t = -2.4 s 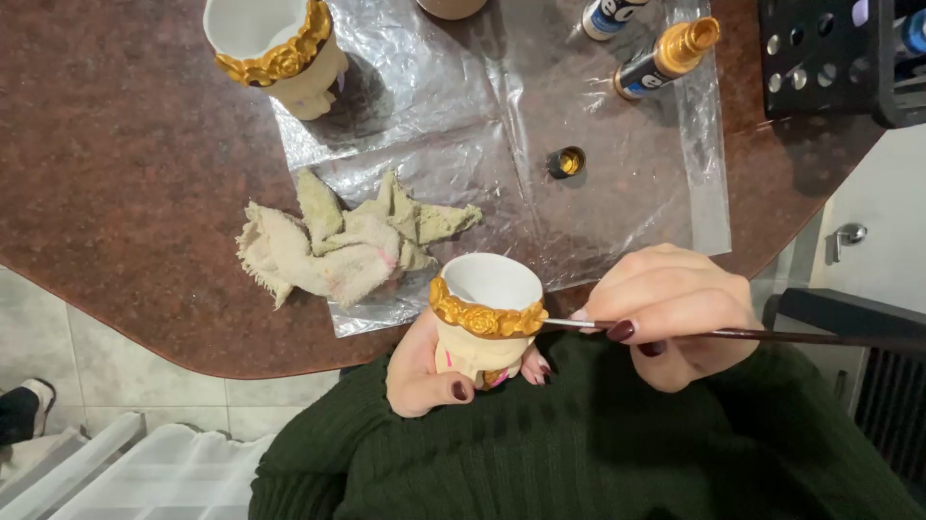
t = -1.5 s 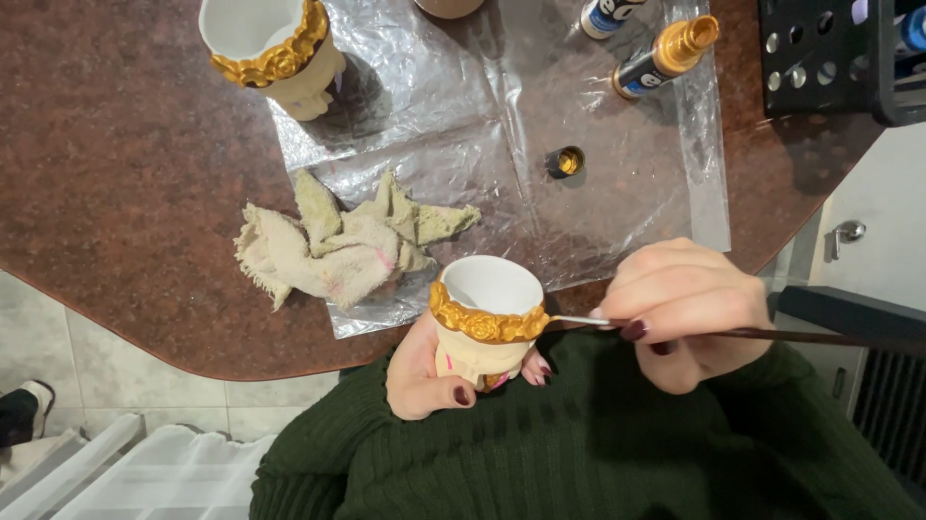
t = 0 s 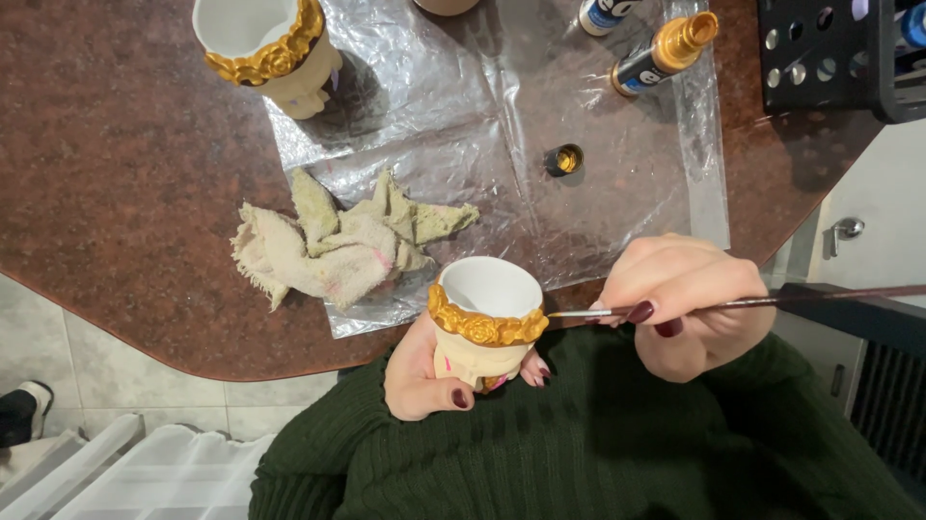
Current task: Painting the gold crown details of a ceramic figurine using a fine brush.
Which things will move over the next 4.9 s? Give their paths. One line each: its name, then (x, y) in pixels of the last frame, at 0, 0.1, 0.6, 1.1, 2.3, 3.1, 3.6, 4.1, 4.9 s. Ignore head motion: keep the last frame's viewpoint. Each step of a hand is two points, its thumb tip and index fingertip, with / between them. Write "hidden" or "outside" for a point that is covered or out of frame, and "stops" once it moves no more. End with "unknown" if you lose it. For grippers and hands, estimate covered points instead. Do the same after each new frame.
fine paintbrush with dark red handle: (738, 303) (738, 298) (738, 302) (735, 351) (728, 347) (730, 344) (734, 345) (809, 279) (683, 144)
left hand: (467, 393)/(522, 302) (470, 394)/(520, 303) (470, 390)/(520, 303) (471, 391)/(522, 303) (466, 393)/(526, 306) (466, 397)/(525, 309) (470, 393)/(524, 306) (485, 406)/(503, 275) (463, 300)/(434, 266)
right hand: (650, 320)/(657, 304) (647, 315)/(653, 301) (659, 318)/(663, 299) (634, 346)/(648, 337) (618, 349)/(630, 333) (622, 341)/(639, 331) (622, 344)/(638, 328) (747, 275)/(762, 263) (591, 146)/(593, 134)

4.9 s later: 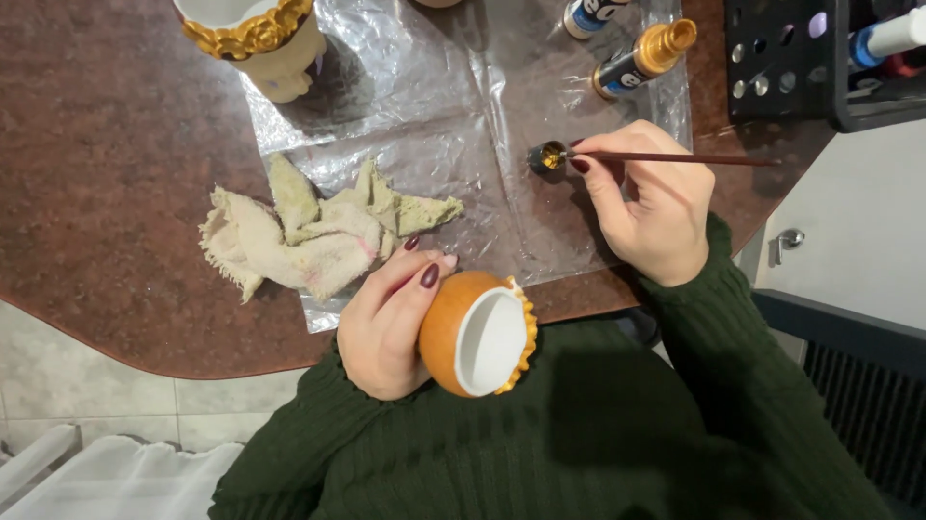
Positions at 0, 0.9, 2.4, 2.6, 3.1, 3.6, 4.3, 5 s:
fine paintbrush with dark red handle: (668, 159) (711, 361) (649, 180) (648, 181) (648, 183) (656, 199) (678, 144) (647, 139)
left hand: (453, 303)/(431, 266) (493, 329)/(412, 275) (498, 353)/(432, 284) (501, 352)/(432, 284) (500, 349)/(433, 287) (495, 348)/(431, 285) (498, 350)/(437, 282) (498, 344)/(440, 279)
right hand: (582, 156)/(584, 144) (629, 315)/(654, 311) (574, 287)/(568, 265) (573, 290)/(567, 267) (572, 293)/(566, 270) (569, 294)/(562, 271) (584, 162)/(589, 148) (578, 158)/(584, 148)

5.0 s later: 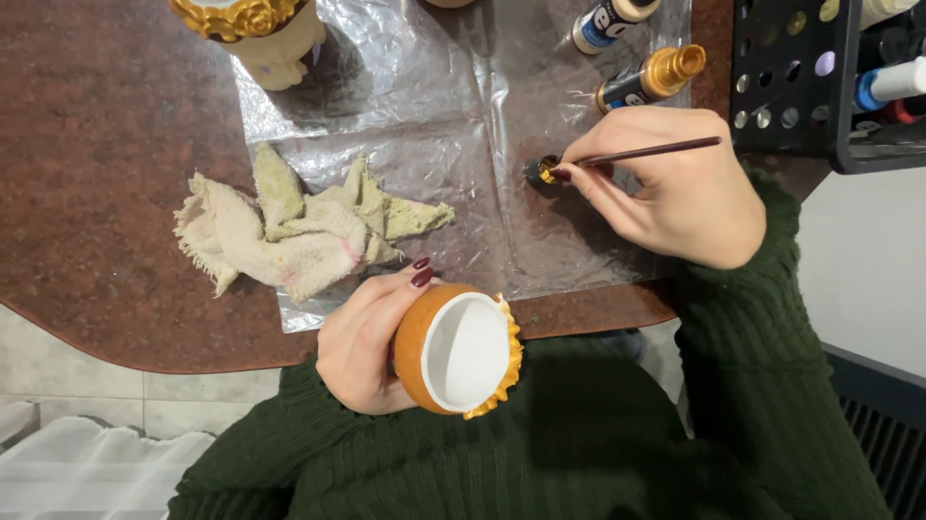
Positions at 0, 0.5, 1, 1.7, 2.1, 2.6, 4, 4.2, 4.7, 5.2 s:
fine paintbrush with dark red handle: (637, 153) (694, 192) (650, 193) (653, 202) (654, 212) (668, 213) (696, 193) (724, 285) (711, 284) (711, 286)
left hand: (474, 351)/(417, 281) (480, 364)/(419, 290) (479, 356)/(418, 288) (480, 361)/(421, 288) (491, 370)/(428, 287) (480, 363)/(427, 292) (478, 355)/(423, 294) stops
right hand: (566, 167)/(573, 157) (628, 262)/(623, 247) (564, 299)/(559, 282) (559, 302)/(555, 282) (557, 301)/(554, 279) (568, 286)/(567, 262) (676, 187)/(682, 180) (641, 306)/(637, 287) (613, 303)/(607, 283) (607, 310)/(607, 287)

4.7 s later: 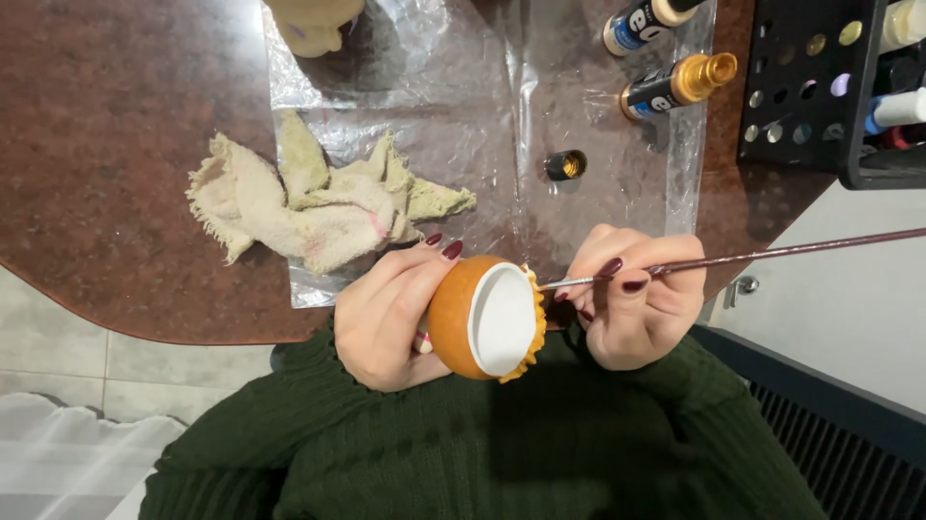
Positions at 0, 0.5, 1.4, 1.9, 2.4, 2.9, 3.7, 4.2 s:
ceramic figurine pot with gold crown and ochre hair: (483, 318) (482, 320) (484, 321) (485, 323) (487, 323) (487, 322) (483, 317) (465, 292)
fine paintbrush with dark red handle: (728, 259) (727, 260) (729, 266) (730, 275) (730, 277) (730, 271) (791, 254) (799, 224)
left hand: (491, 330)/(442, 257) (492, 328)/(441, 259) (492, 333)/(443, 261) (493, 339)/(444, 263) (491, 335)/(445, 262) (494, 333)/(446, 263) (491, 332)/(452, 253) (409, 294)/(519, 278)
right hand: (636, 275)/(626, 259) (630, 282)/(626, 263) (635, 285)/(630, 262) (636, 287)/(631, 267) (626, 285)/(629, 265) (634, 281)/(632, 258) (733, 243)/(737, 229) (752, 210)/(739, 208)

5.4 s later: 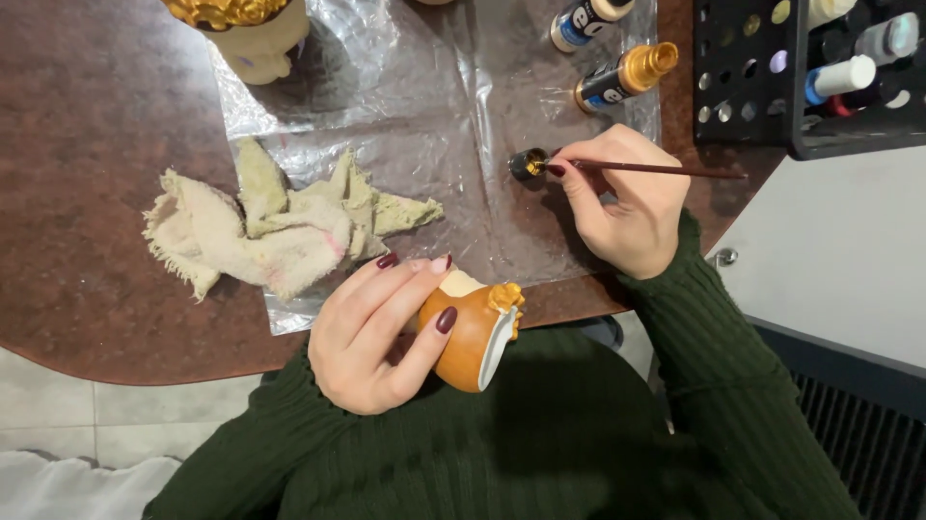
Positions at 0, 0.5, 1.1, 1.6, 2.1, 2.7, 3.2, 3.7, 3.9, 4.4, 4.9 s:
ceramic figurine pot with gold crown and ochre hair: (469, 328) (464, 326) (457, 314) stops
fine paintbrush with dark red handle: (641, 169) (743, 239) (638, 380) (625, 374) (627, 373) (622, 381) (611, 385) stops
left hand: (437, 312)/(442, 308) (441, 308)/(448, 309) (441, 309)/(454, 295) stops
right hand: (560, 160)/(561, 154) (673, 231)/(697, 218) (558, 309)/(579, 311) (546, 299)/(571, 308) (544, 299)/(565, 306) (548, 305)/(565, 307) (541, 307)/(559, 313) (539, 309)/(554, 314) (539, 307)/(556, 312) (539, 313)/(561, 314) (542, 314)/(564, 317)

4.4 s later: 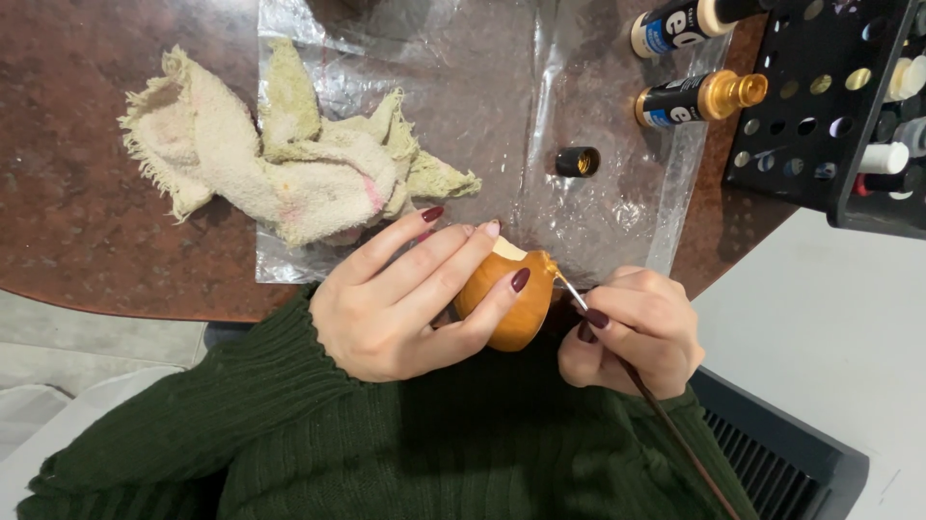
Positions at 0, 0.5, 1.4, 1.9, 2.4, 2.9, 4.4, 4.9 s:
ceramic figurine pot with gold crown and ochre hair: (505, 295) (505, 296) (504, 298) (503, 297) (507, 298) (506, 298) (509, 314) (508, 315)
fine paintbrush with dark red handle: (651, 399) (651, 400) (655, 402) (693, 394) (699, 395) (698, 395) (747, 343) (743, 347)
left hand: (487, 285)/(512, 276) (484, 292)/(514, 275) (482, 296)/(514, 274) (482, 297)/(513, 282) (483, 302)/(515, 282) (481, 304)/(517, 284) (467, 300)/(505, 279) (468, 299)/(506, 281)
right hand: (579, 314)/(612, 320) (582, 316)/(612, 323) (585, 317)/(613, 325) (601, 311)/(633, 318) (599, 311)/(632, 319) (595, 316)/(628, 320) (621, 314)/(630, 290) (615, 318)/(622, 293)

